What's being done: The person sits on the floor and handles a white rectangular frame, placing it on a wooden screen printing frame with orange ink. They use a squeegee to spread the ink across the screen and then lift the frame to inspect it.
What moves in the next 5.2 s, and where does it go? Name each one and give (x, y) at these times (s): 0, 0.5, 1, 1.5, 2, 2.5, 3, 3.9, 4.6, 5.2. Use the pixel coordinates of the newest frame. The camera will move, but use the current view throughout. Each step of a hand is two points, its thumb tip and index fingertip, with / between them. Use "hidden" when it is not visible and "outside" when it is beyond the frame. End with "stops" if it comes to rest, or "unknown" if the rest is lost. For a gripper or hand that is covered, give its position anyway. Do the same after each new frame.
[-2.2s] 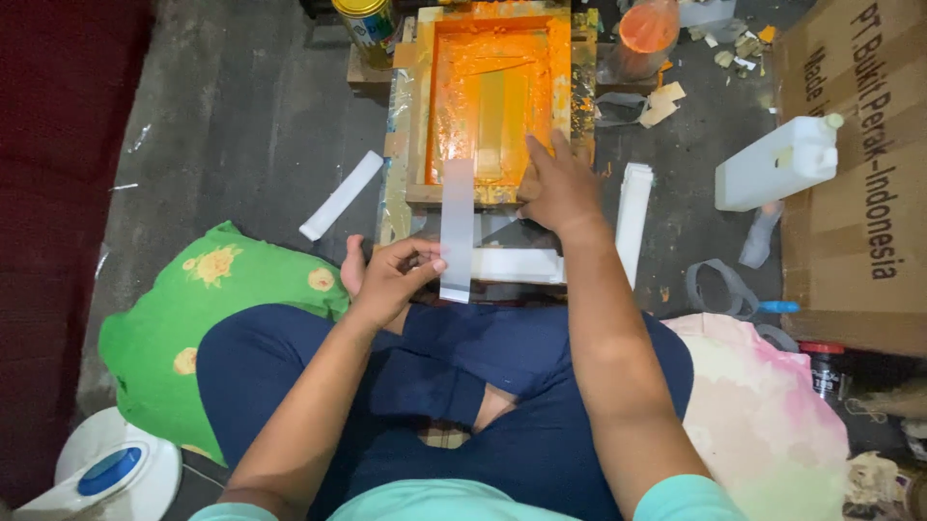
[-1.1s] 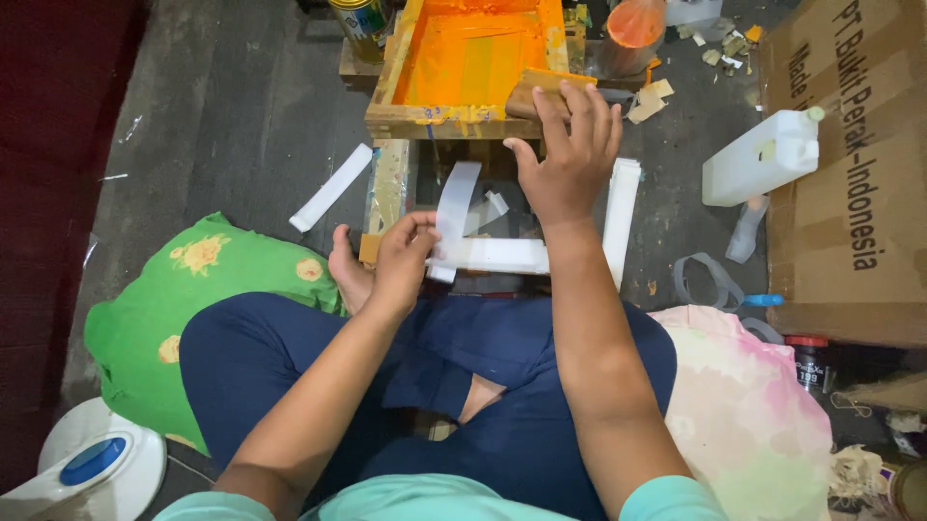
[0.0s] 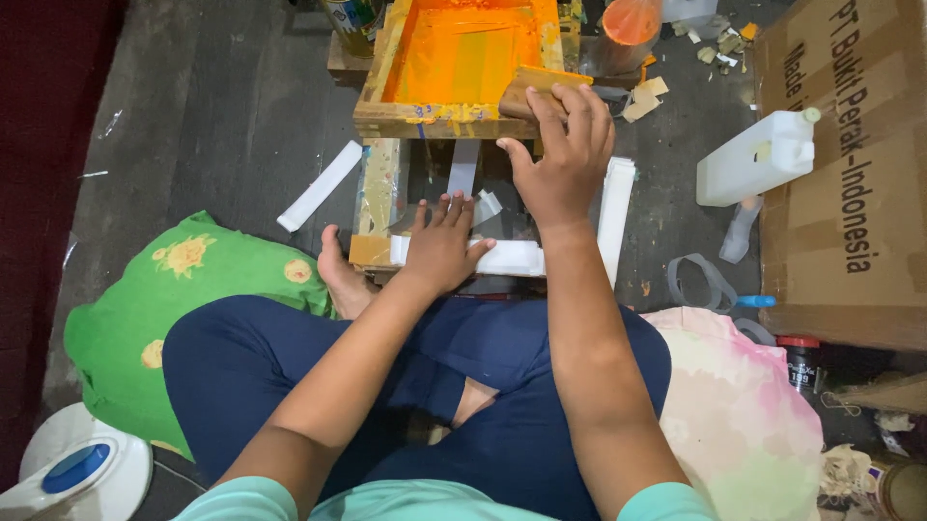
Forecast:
wooden screen printing frame with orange ink: (463, 52) (464, 54) (466, 54) (467, 54) (467, 55) (465, 54) (466, 59) (464, 78) (473, 96) (466, 116)
wooden squeegee: (545, 93) (544, 96) (547, 97) (544, 98) (544, 98) (546, 97) (544, 101) (532, 144) (528, 164) (528, 187)
left hand: (490, 241)/(465, 199) (493, 235)/(463, 191) (498, 225)/(465, 184) (504, 228)/(463, 185) (504, 227)/(463, 184) (491, 238)/(459, 188) (439, 229)/(386, 177) (424, 206)/(391, 153) (434, 224)/(406, 176) (433, 227)/(408, 188)
right hand: (507, 139)/(528, 93) (508, 142)/(529, 98) (509, 143)/(530, 100) (508, 144)/(529, 101) (508, 144)/(529, 99) (507, 143)/(530, 99) (508, 148)/(528, 103) (503, 178)/(512, 116) (501, 208)/(513, 129) (519, 218)/(519, 157)

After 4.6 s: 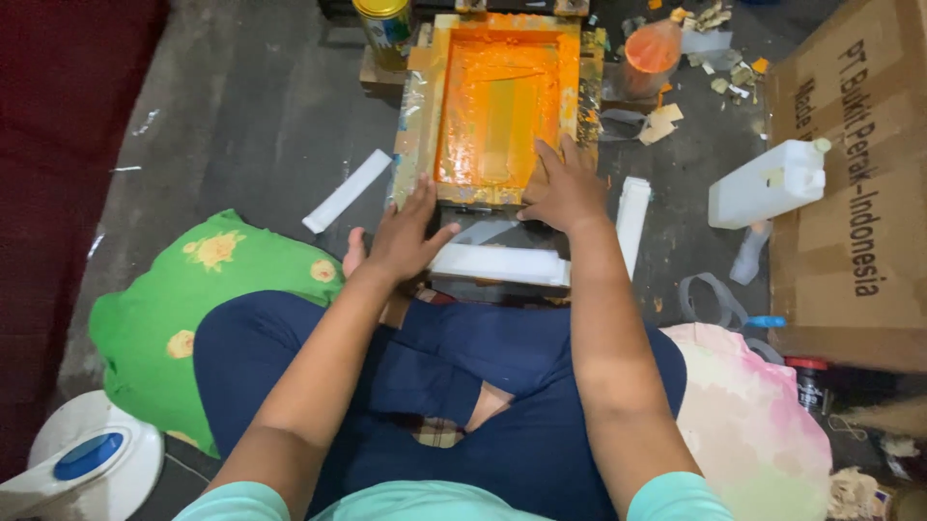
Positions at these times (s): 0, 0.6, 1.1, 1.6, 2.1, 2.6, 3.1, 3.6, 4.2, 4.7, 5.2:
wooden squeegee: (549, 177) (548, 198) (558, 183) (556, 108) (511, 151) (514, 177) (508, 151) (502, 185) (502, 159) (498, 190) (507, 145)
left hand: (460, 227)/(434, 181) (459, 231)/(434, 192) (428, 232)/(415, 199) (441, 209)/(433, 167) (444, 210)/(433, 174) (441, 229)/(431, 192) (435, 210)/(431, 174) (437, 246)/(430, 204) (442, 210)/(437, 175) (439, 248)/(430, 208) (440, 202)/(433, 167)
right hand: (521, 216)/(536, 143) (538, 227)/(541, 170) (546, 215)/(547, 149) (561, 131)/(562, 97) (519, 167)/(506, 137) (527, 189)/(504, 175) (521, 167)/(503, 143) (508, 196)/(494, 173) (509, 175)/(498, 145) (506, 196)/(495, 186) (513, 163)/(503, 130)

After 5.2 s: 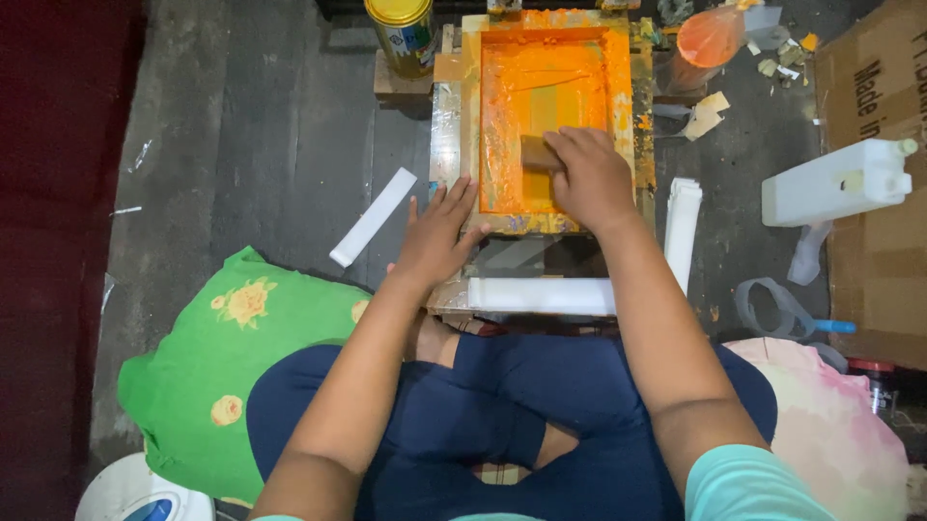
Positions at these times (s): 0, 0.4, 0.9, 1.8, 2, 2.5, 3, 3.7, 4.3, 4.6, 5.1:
wooden squeegee: (553, 152) (555, 185) (554, 149) (553, 202) (553, 187) (543, 168) (545, 204) (553, 176) (551, 198) (553, 161) (549, 206)
left hand: (490, 226)/(474, 184) (497, 253)/(476, 209) (491, 242)/(471, 200) (492, 271)/(471, 224) (492, 265)/(471, 222) (492, 239)/(471, 196) (494, 267)/(472, 222) (490, 245)/(471, 200) (491, 271)/(471, 224) (492, 233)/(474, 188) (495, 280)/(472, 235)
right hand: (561, 172)/(549, 136) (566, 199)/(542, 174) (567, 165)/(548, 139) (550, 212)/(547, 207) (550, 200)/(548, 196) (542, 187)/(533, 155) (555, 212)/(543, 203) (560, 196)/(545, 159) (566, 209)/(552, 206) (564, 178)/(553, 149) (568, 217)/(550, 211)

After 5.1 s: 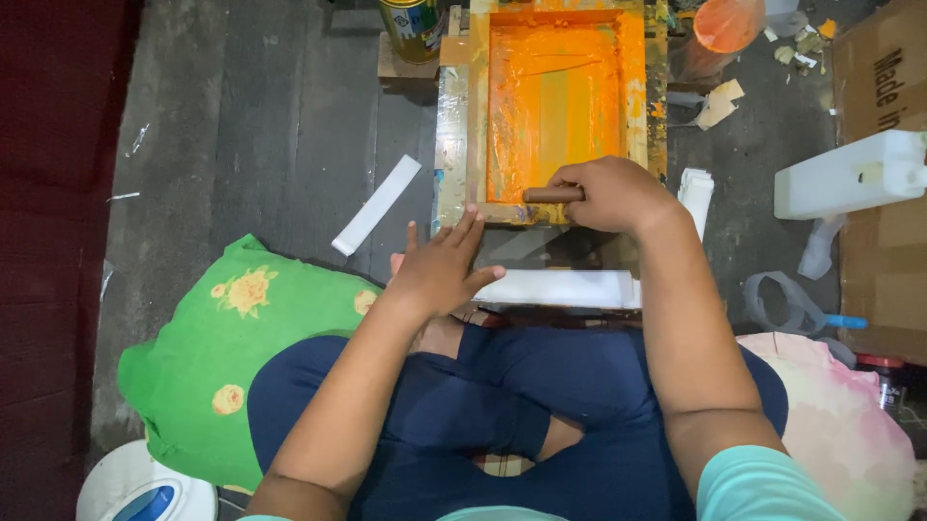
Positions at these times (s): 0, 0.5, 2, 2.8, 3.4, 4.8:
wooden squeegee: (559, 194) (561, 151) (564, 165) (568, 186) (561, 160) (562, 171)
left hand: (502, 269)/(479, 221) (503, 221)/(488, 172) (499, 220)/(486, 173) (497, 248)/(487, 200) (499, 223)/(487, 174) (498, 250)/(485, 199)
right hand: (578, 205)/(560, 198) (577, 163)/(560, 143) (571, 182)/(555, 147) (583, 196)/(576, 202) (573, 184)/(561, 145) (580, 190)/(561, 154)

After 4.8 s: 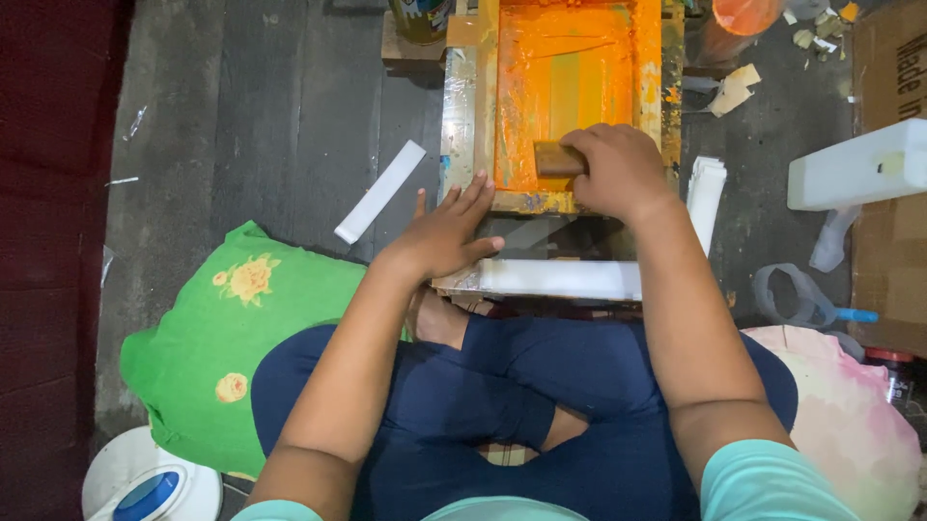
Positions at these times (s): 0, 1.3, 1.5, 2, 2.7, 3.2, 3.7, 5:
wooden squeegee: (569, 159) (574, 181) (575, 172) (575, 150) (571, 154) (572, 148) (572, 159) (664, 163)
left hand: (502, 241)/(489, 188) (496, 228)/(485, 193) (489, 224)/(485, 196) (499, 210)/(491, 165) (496, 220)/(489, 174) (499, 217)/(489, 162) (497, 232)/(492, 180) (508, 224)/(492, 182)
right hand: (588, 180)/(569, 141) (594, 193)/(572, 170) (598, 181)/(595, 183) (582, 167)/(567, 134) (590, 167)/(583, 166) (577, 172)/(564, 132) (589, 172)/(586, 171) (674, 183)/(662, 147)

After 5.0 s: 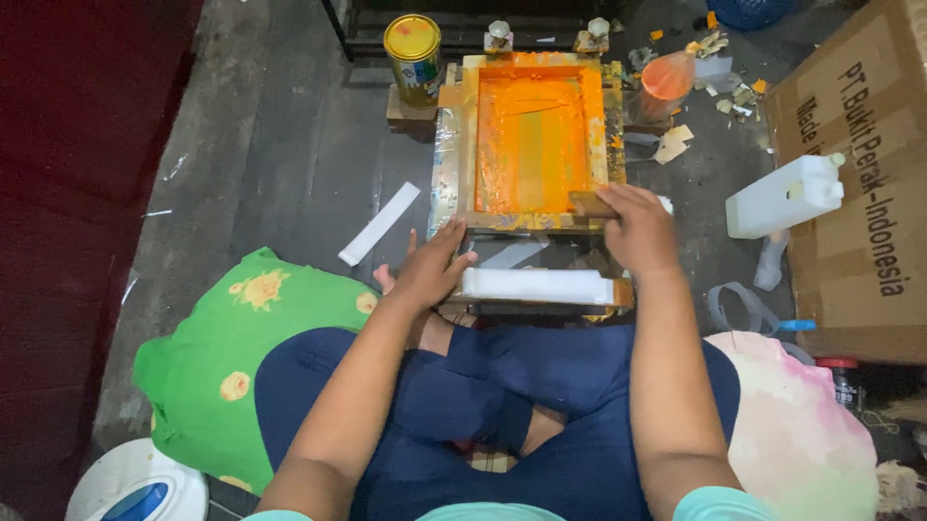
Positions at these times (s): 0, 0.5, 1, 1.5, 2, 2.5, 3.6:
wooden screen printing frame with orange ink: (533, 143) (533, 143) (530, 142) (529, 142) (530, 137) (530, 123) (529, 121)
wooden squeegee: (603, 205) (582, 219) (580, 211) (578, 212) (588, 191) (597, 167) (597, 165)
left hand: (475, 253)/(462, 221) (471, 241)/(462, 218) (473, 245)/(462, 221) (473, 247)/(462, 222) (463, 242)/(449, 204) (494, 253)/(482, 243) (514, 272)/(512, 257)
right hand: (613, 221)/(599, 192) (580, 247)/(573, 200) (561, 240)/(556, 198) (556, 236)/(551, 204) (554, 222)/(555, 204) (553, 196)/(566, 175) (553, 196)/(567, 176)

